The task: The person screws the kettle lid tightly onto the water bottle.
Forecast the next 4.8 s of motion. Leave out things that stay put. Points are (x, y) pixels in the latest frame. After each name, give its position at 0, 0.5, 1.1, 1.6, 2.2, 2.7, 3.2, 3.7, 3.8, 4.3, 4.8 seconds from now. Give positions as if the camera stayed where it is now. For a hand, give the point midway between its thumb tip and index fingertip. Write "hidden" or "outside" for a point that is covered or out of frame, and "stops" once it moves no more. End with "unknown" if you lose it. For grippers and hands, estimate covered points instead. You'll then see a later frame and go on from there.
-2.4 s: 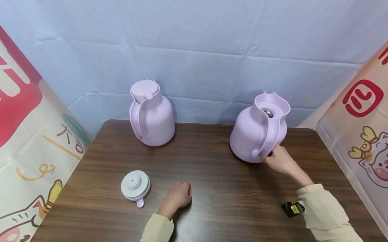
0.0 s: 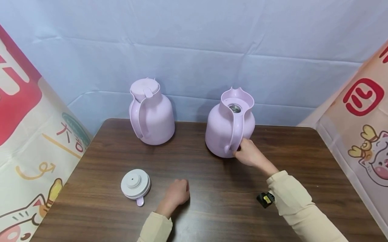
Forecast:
white and lilac kettle lid: (136, 184) (136, 184) (133, 183) (138, 184) (139, 184) (139, 184) (140, 184) (140, 184) (141, 184) (146, 182) (152, 179)
left hand: (191, 191) (176, 181) (158, 175) (152, 177) (148, 179) (145, 180) (146, 180) (147, 179) (147, 179) (153, 179) (158, 176)

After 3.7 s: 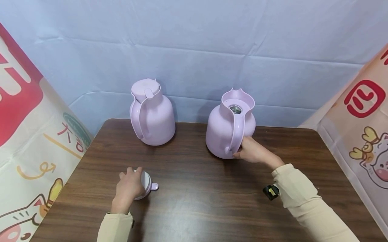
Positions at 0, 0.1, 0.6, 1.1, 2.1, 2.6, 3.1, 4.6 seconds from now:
white and lilac kettle lid: (140, 184) (141, 184) (146, 183) (152, 180) (167, 171) (172, 170) (177, 169) (182, 171)
left hand: (147, 180) (147, 180) (153, 180) (159, 176) (174, 168) (179, 167) (185, 166) (189, 168)
right hand: (237, 150) (237, 150) (237, 149) (237, 150) (238, 155) (237, 167) (224, 173) (239, 162)

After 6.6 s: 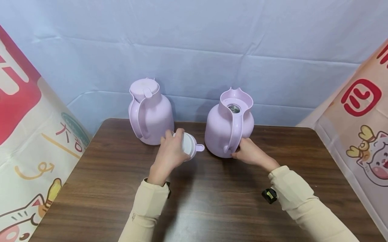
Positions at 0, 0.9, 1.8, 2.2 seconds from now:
white and lilac kettle lid: (186, 146) (192, 127) (203, 104) (214, 96)
left hand: (191, 145) (196, 125) (208, 101) (218, 96)

